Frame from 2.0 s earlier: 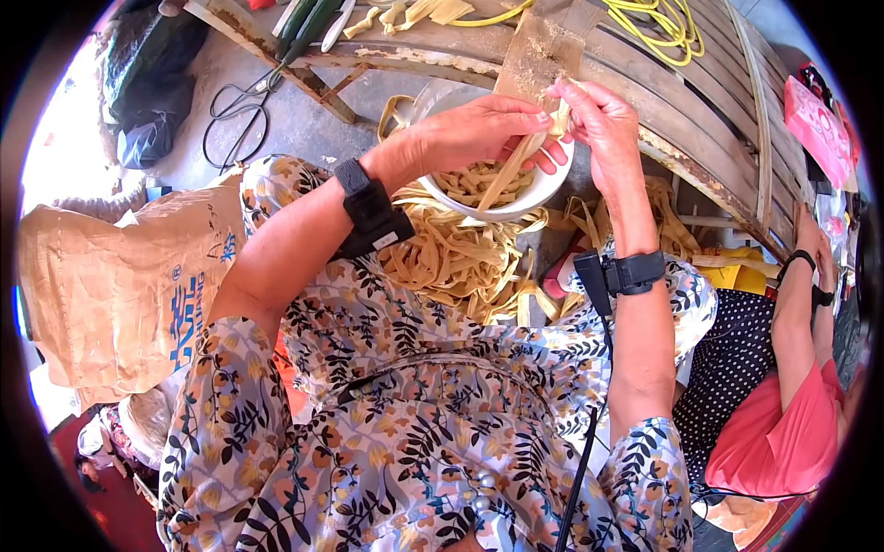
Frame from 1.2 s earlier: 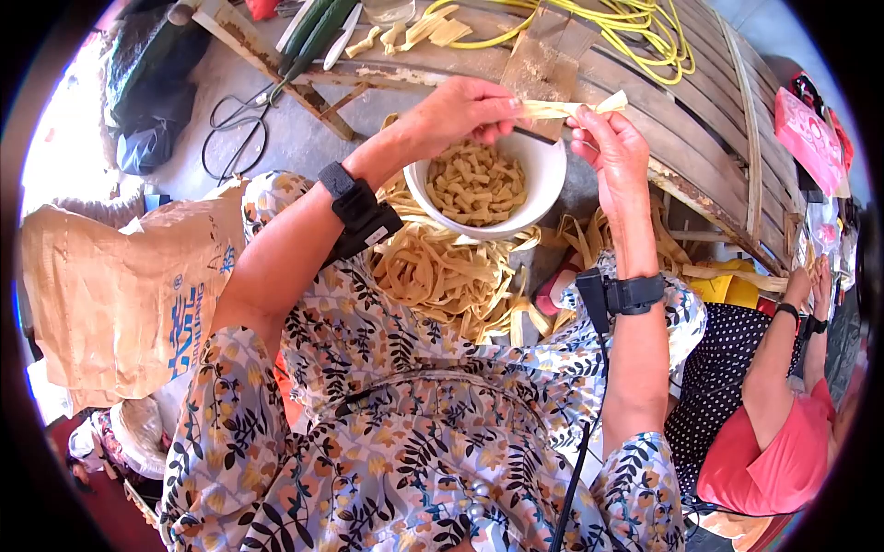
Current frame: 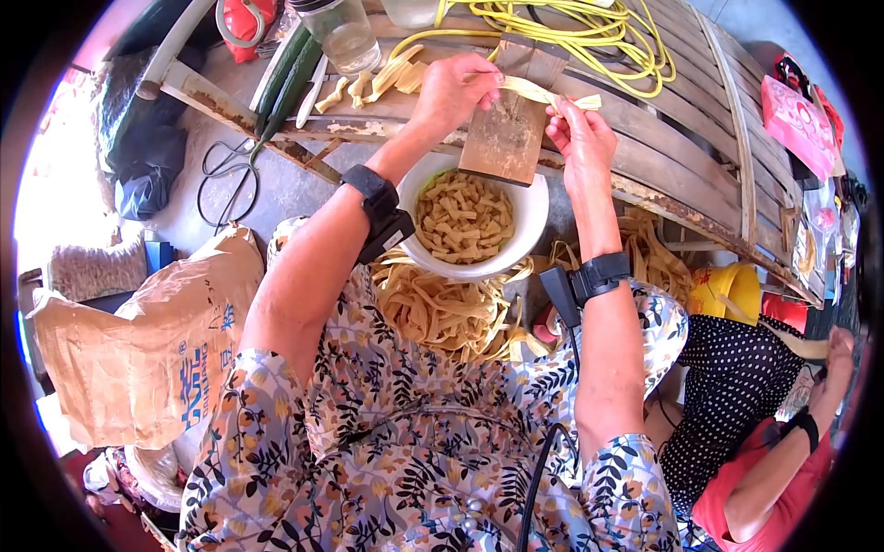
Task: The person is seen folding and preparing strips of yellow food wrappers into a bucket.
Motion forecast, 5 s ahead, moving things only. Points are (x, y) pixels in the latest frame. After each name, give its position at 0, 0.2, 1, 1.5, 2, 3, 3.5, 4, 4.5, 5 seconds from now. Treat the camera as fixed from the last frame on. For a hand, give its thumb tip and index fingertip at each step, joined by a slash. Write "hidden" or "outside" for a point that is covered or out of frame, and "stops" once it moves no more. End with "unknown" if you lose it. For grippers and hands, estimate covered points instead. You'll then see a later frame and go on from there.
short yellow tofu skin strip: (541, 95) (546, 111) (475, 231) (471, 238) (480, 207) hidden hidden hidden hidden hidden
long yellow tofu skin strip: hidden hidden hidden hidden hidden hidden (441, 279) (455, 249) (470, 216) (472, 205)
left hand: (499, 81)/(499, 83) (483, 82)/(484, 83) (400, 89)/(401, 94) (469, 213)/(471, 215) (475, 204)/(479, 205) (463, 191)/(459, 203) (469, 245)/(475, 236) unknown
right hand: (560, 101)/(559, 100) (558, 110)/(558, 110) (487, 223)/(479, 227) (483, 218)/(471, 224) (487, 203)/(477, 223) (468, 306)/(476, 301) (447, 276)/(453, 281) unknown

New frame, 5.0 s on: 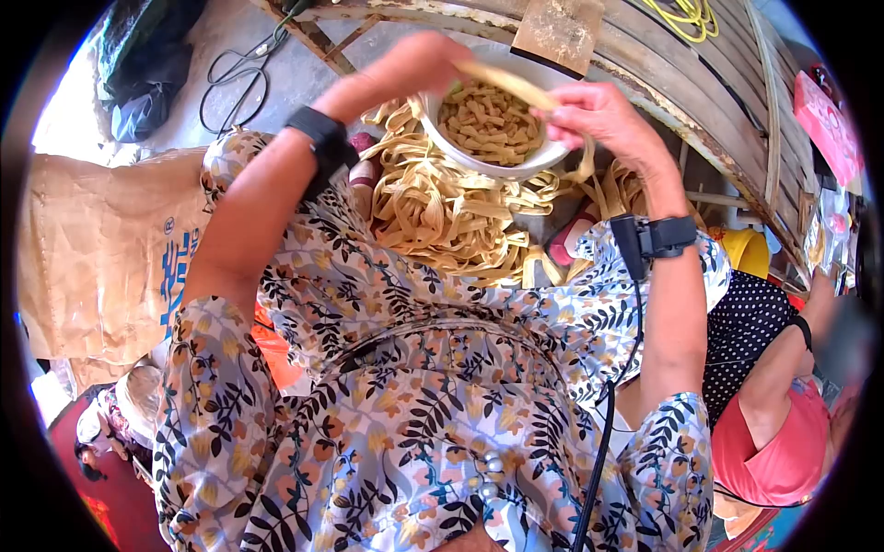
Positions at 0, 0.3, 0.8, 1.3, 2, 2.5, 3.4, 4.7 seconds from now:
long yellow tofu skin strip: (514, 84) (514, 103) (535, 88) (558, 86) (548, 107) (552, 97) (567, 74) (563, 50)
left hand: (448, 79)/(456, 73) (490, 123)/(506, 78) (516, 93)/(517, 87) (516, 71)/(519, 65) (525, 78)/(514, 96) (557, 93)/(563, 110) (564, 62)/(565, 79) (547, 48)/(542, 71)
right hand: (548, 110)/(536, 114) (534, 119)/(526, 123) (546, 102)/(542, 109) (587, 71)/(565, 95) (530, 118)/(504, 121) (545, 94)/(546, 69) (604, 63)/(600, 55) (580, 51)/(570, 42)

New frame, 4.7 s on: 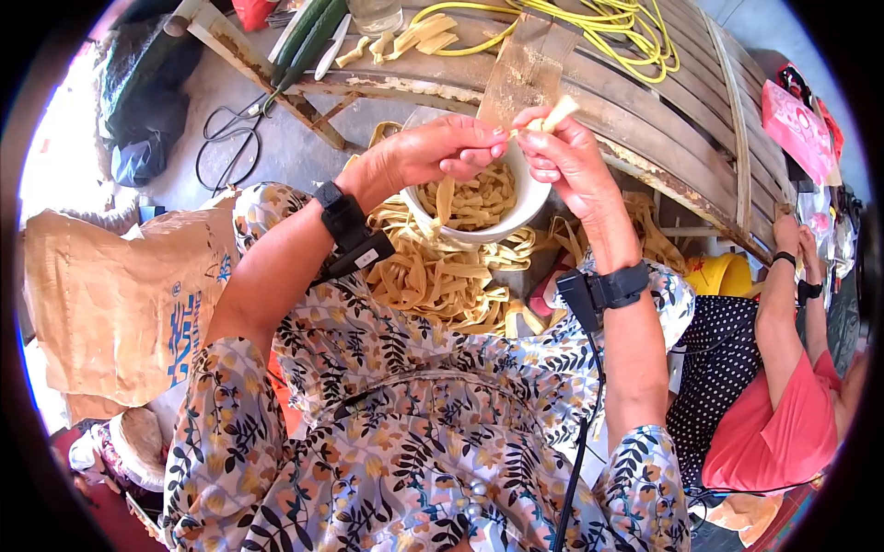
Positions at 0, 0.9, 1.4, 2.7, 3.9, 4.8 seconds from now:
long yellow tofu skin strip: (517, 132) (541, 49) (527, 55) (533, 153) (546, 144) (536, 54)
left hand: (502, 132)/(499, 155) (514, 44)/(509, 52) (500, 49)/(498, 53) (512, 150)/(526, 176) (519, 147)/(524, 168) (504, 49)/(502, 58)
right hand: (530, 133)/(523, 124) (582, 54)/(569, 54) (568, 62)/(559, 65) (520, 147)/(499, 148) (578, 129)/(571, 121) (574, 61)/(570, 65)

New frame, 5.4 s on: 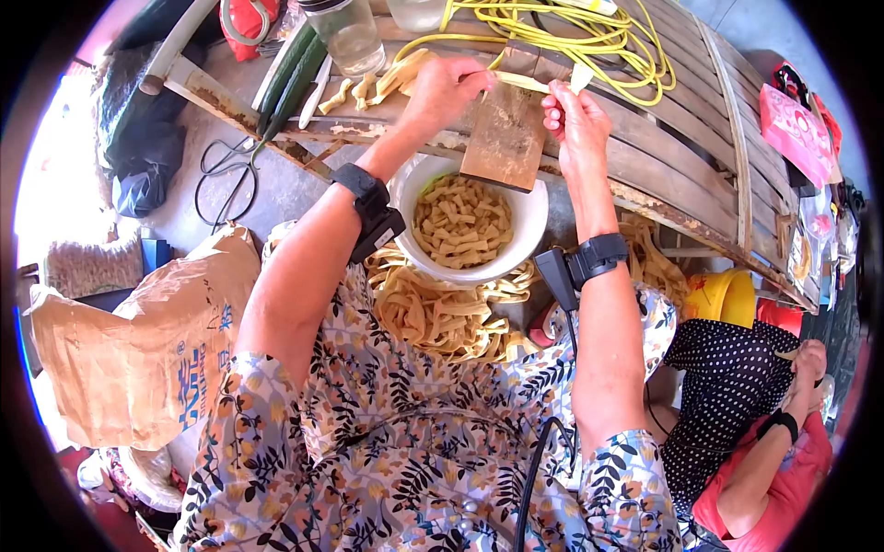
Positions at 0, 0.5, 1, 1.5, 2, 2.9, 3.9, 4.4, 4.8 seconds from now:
long yellow tofu skin strip: (519, 81) (489, 83) (517, 179) (498, 213) (495, 223) (502, 202) (504, 209) (517, 127) (519, 80)
left hand: (489, 78)/(486, 85) (480, 82)/(476, 86) (504, 176)/(508, 165) (494, 227)/(494, 210) (494, 218)/(511, 234) (502, 201)/(494, 193) (491, 208)/(488, 233) (488, 133)/(486, 149) (491, 78)/(486, 88)
right hand: (556, 83)/(551, 89) (550, 93)/(548, 100) (536, 160)/(538, 157) (515, 201)/(508, 206) (490, 220)/(481, 204) (506, 212)/(507, 202) (526, 200)/(520, 195) (567, 123)/(560, 122) (561, 86)/(557, 88)

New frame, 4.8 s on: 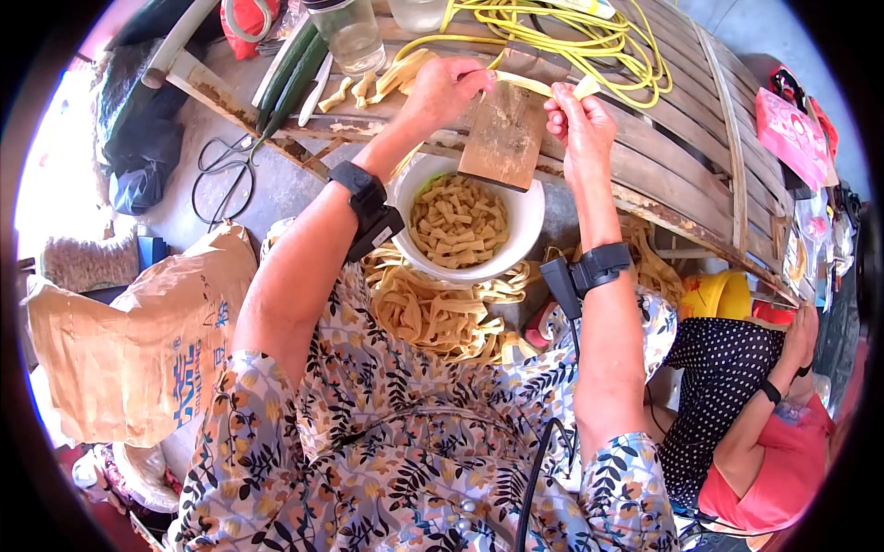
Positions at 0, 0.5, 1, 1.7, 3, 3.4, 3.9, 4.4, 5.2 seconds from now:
long yellow tofu skin strip: (518, 80) (486, 111) (510, 222) (508, 202) (521, 192) (512, 190) (523, 96) (493, 85) (492, 196)
left hand: (491, 78)/(486, 88) (468, 115)/(477, 116) (501, 230)/(503, 212) (508, 196)/(524, 212) (494, 197)/(497, 221) (493, 186)/(491, 210) (493, 92)/(489, 105) (480, 83)/(475, 93) (475, 193)/(483, 199)
right hand: (560, 87)/(555, 89) (529, 158)/(526, 160) (510, 206)/(511, 212) (508, 199)/(523, 177) (541, 182)/(538, 178) (535, 183)/(530, 179) (567, 103)/(568, 111) (548, 100)/(547, 107) (522, 201)/(518, 191)

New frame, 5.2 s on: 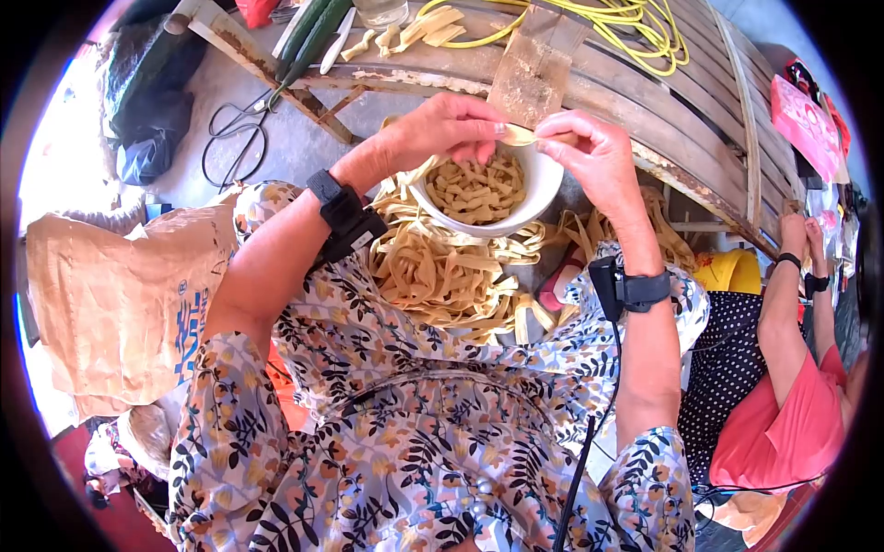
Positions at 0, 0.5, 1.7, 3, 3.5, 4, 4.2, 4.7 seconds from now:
long yellow tofu skin strip: (517, 135) (530, 179) (538, 136) (540, 131) (548, 39) (540, 32) (512, 25) (519, 122)
left hand: (500, 131)/(507, 139) (509, 170)/(519, 162) (528, 120)/(533, 138) (520, 128)/(520, 152) (518, 36)/(514, 50) (512, 32)/(509, 41) (495, 37)/(498, 47) (517, 126)/(522, 117)
right hand: (547, 141)/(543, 131) (522, 181)/(516, 192) (531, 140)/(533, 143) (563, 122)/(558, 122) (588, 45)/(584, 52) (575, 43)/(572, 50) (577, 62)/(574, 69) (560, 129)/(557, 123)

